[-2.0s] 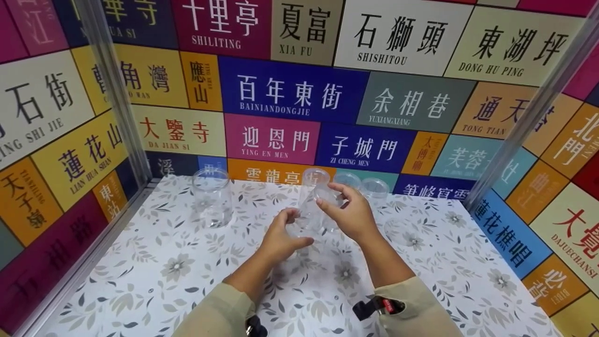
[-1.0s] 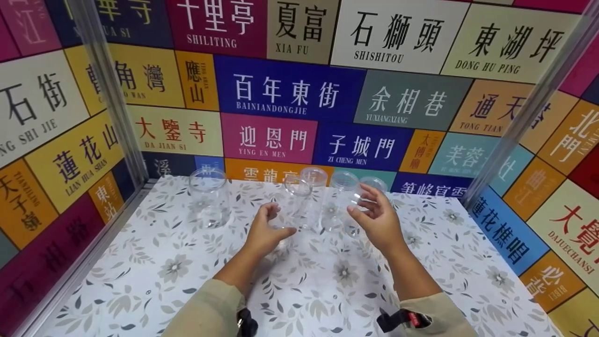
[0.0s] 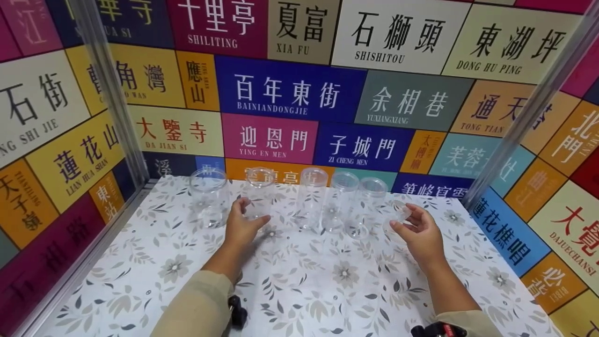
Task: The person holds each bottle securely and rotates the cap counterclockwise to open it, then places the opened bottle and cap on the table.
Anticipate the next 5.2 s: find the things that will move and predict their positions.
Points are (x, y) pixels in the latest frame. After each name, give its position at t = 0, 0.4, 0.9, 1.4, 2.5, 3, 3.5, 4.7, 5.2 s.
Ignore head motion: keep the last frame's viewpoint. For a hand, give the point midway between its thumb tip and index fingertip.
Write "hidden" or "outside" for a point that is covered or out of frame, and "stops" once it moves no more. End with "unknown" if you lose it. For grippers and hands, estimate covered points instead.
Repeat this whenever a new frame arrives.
clear plastic cap: (399, 218) (410, 225) (414, 231) (406, 233) stops
left hand: (264, 203) (256, 202) (252, 201) (251, 202) (248, 202) (250, 199) (262, 201) (293, 205) (301, 207)
right hand: (405, 207) (418, 213) (432, 221) (443, 230) (439, 232) (437, 216) (416, 206) (379, 203) (367, 202)

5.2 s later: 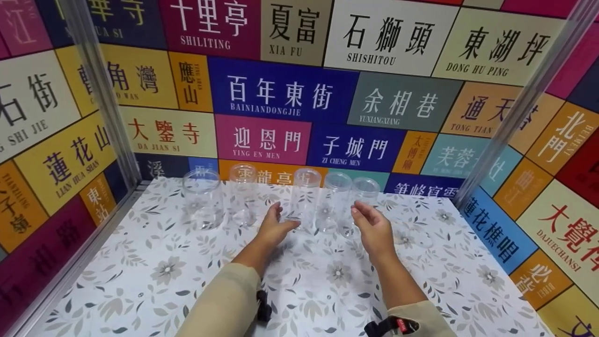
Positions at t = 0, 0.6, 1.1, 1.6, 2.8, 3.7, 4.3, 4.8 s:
clear plastic bottle: (305, 199) (305, 199) (304, 200) (300, 203) (303, 209) (305, 213) stops
clear plastic cap: (307, 175) (307, 175) (306, 178) (303, 180) (315, 190) (319, 192) stops
left hand: (295, 207) (304, 204) (306, 205) (303, 209) (304, 213) (305, 218) stops
right hand: (359, 201) (348, 199) (346, 198) (340, 193) (324, 184) (327, 188) stops

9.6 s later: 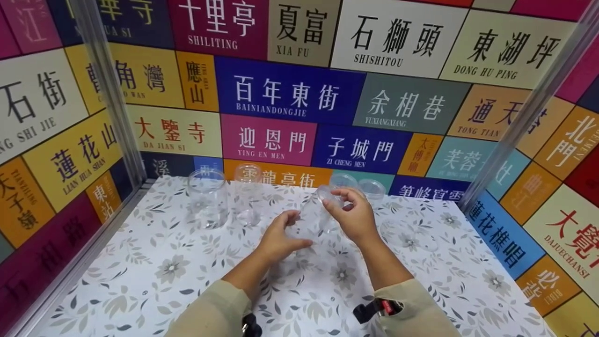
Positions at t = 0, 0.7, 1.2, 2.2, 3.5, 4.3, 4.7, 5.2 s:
clear plastic bottle: (313, 216) (312, 215) (313, 216) (313, 216) (306, 208) (286, 200) stops
clear plastic cap: (328, 197) (329, 196) (329, 196) (331, 196) (339, 197) (349, 205) (355, 208) (370, 210)
left hand: (312, 222) (312, 222) (312, 222) (312, 222) (306, 218) (291, 209) (288, 205) (287, 204)
right hand: (333, 193) (333, 193) (332, 194) (336, 191) (341, 190) (353, 199) (361, 203) (375, 208)

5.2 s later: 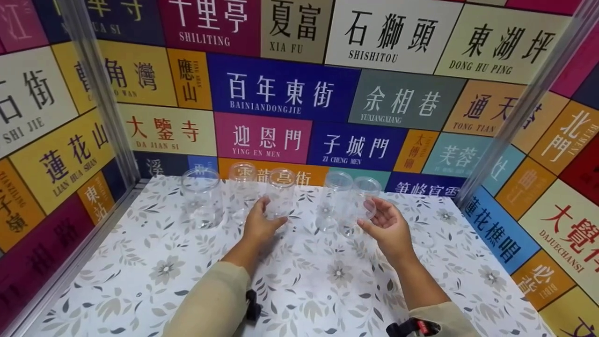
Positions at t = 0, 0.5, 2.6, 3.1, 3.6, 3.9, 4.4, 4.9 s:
clear plastic cap: (366, 208) (398, 214) (450, 246) stops
left hand: (282, 203) (280, 203) (275, 211) (294, 215) (307, 212) (314, 211) (325, 210) (331, 204)
right hand: (371, 205) (402, 207) (463, 236) (462, 236) (466, 231) (454, 224) (426, 214) (416, 210)

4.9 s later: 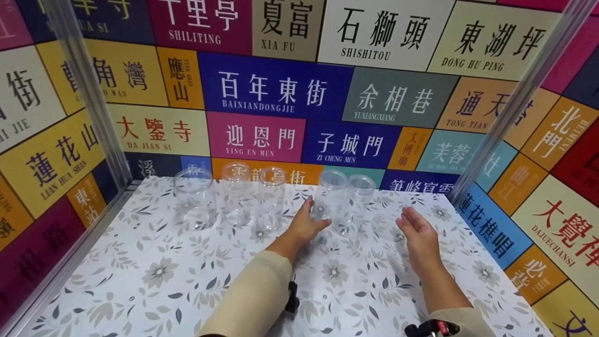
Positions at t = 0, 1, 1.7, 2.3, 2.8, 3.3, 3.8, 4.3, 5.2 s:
clear plastic bottle: (328, 200) (326, 204) (325, 207) (322, 211) (319, 216) stops
clear plastic cap: (333, 178) (332, 184) (332, 188) (337, 193) (335, 199) stops
left hand: (326, 203) (328, 210) (329, 215) (324, 217) (318, 223) stops
right hand: (410, 208) (388, 201) (362, 194) (350, 191) (338, 194) stops

